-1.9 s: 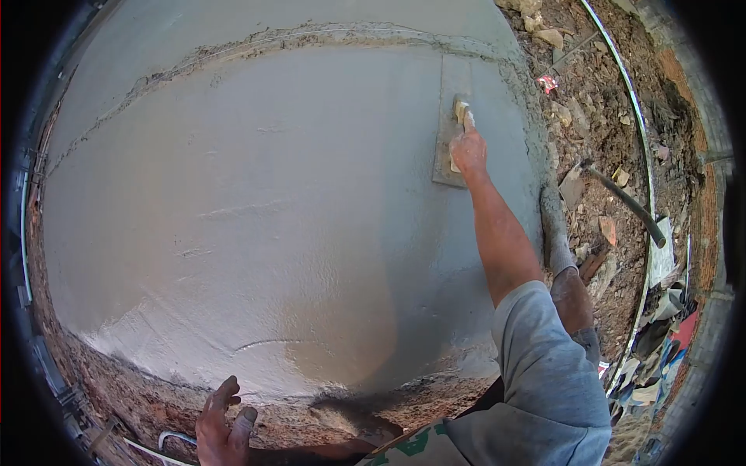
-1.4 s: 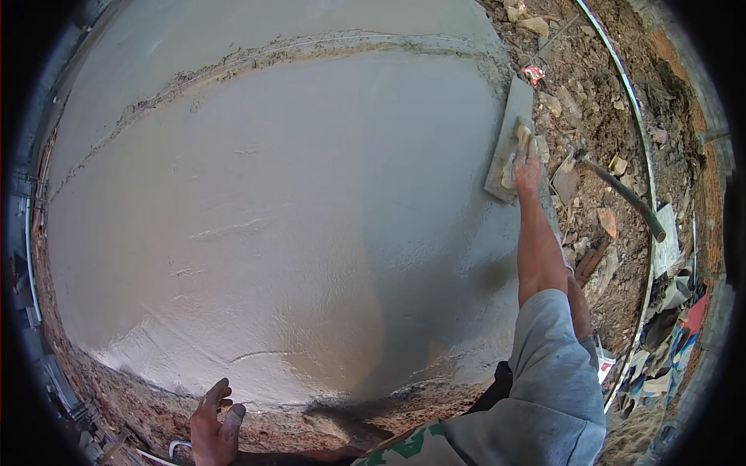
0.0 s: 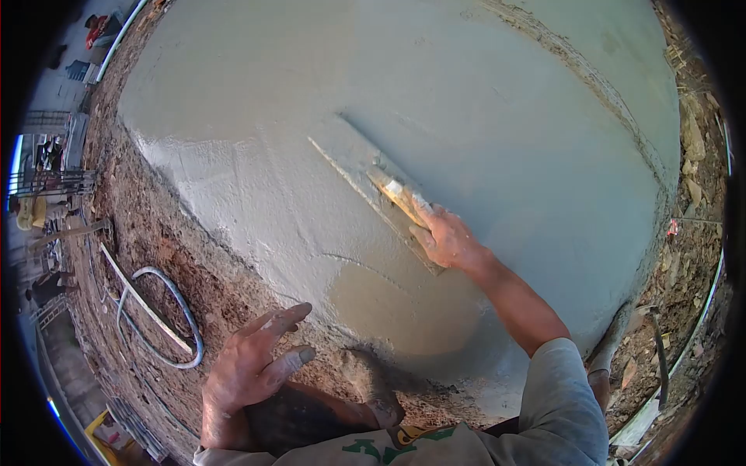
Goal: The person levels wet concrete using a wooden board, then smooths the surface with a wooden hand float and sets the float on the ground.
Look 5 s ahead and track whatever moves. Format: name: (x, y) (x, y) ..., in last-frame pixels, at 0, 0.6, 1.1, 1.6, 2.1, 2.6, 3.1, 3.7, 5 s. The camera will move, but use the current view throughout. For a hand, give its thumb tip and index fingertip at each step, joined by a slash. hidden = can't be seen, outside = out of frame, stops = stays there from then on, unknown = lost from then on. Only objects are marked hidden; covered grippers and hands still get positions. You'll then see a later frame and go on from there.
wooden hand float: (379, 192) (367, 133) (578, 151) (619, 292) (547, 195) (348, 248) (476, 343) (578, 353) (547, 335)
left hand: (313, 356)/(303, 308) (325, 353)/(313, 306) (353, 335)/(352, 297) (366, 326)/(360, 287) (326, 344)/(322, 299) (320, 381)/(309, 332) outside/(429, 443) (556, 408)/(534, 386) (539, 397)/(519, 389)
right hand: (417, 228)/(415, 195) (375, 169)/(356, 142) (579, 176)/(589, 158) (615, 309)/(626, 307) (551, 228)/(567, 215) (397, 276)/(386, 247) (522, 343)/(504, 338) (608, 338)/(601, 336) (580, 342)/(575, 325)

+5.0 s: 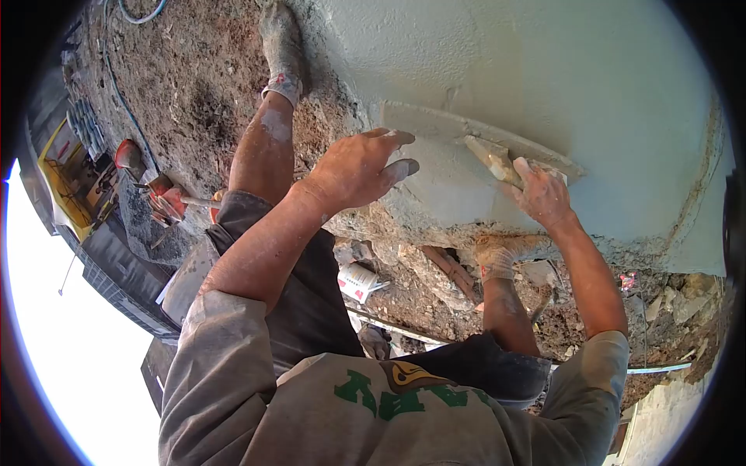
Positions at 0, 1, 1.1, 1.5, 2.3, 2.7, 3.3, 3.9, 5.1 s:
wooden hand float: (484, 142) (459, 197) (459, 201) (484, 65) (381, 109) (473, 138) (637, 240) (671, 200) (427, 130)
left hand: (412, 166)/(404, 137) (397, 139)/(386, 115) (394, 139)/(385, 116) (385, 133)/(380, 107) (366, 126)/(368, 99) (382, 145)/(383, 124) (400, 148)/(400, 130) (419, 144)/(411, 126) (353, 130)/(358, 106)
right hand: (503, 191)/(515, 171) (472, 221)/(475, 201) (471, 220)/(470, 208) (509, 104)/(530, 101) (363, 147)/(385, 132) (448, 173)/(468, 162) (634, 245)/(628, 240) (675, 214)/(679, 219) (403, 172)/(422, 174)

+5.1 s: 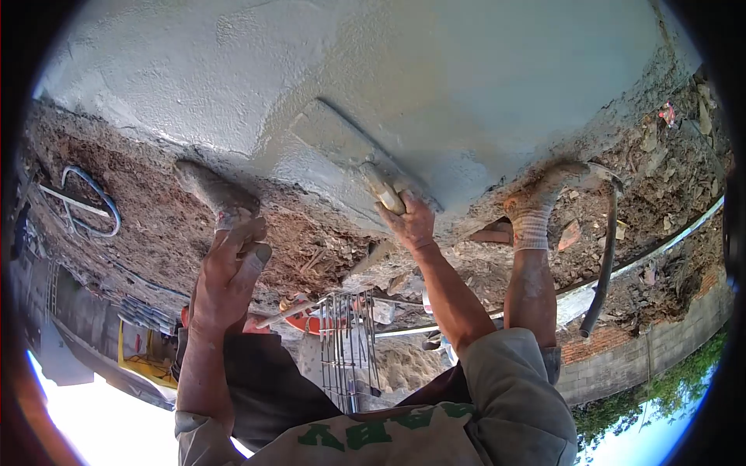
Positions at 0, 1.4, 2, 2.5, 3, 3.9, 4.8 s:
wooden hand float: (361, 157) hidden hidden hidden (66, 265) (85, 160) (85, 160)
left hand: (263, 250)/(256, 224) (125, 383)/(128, 370) (168, 394)/(174, 388) (116, 377)/(119, 371) (114, 347)/(117, 344) (71, 324)/(71, 316) (64, 321)/(65, 313)

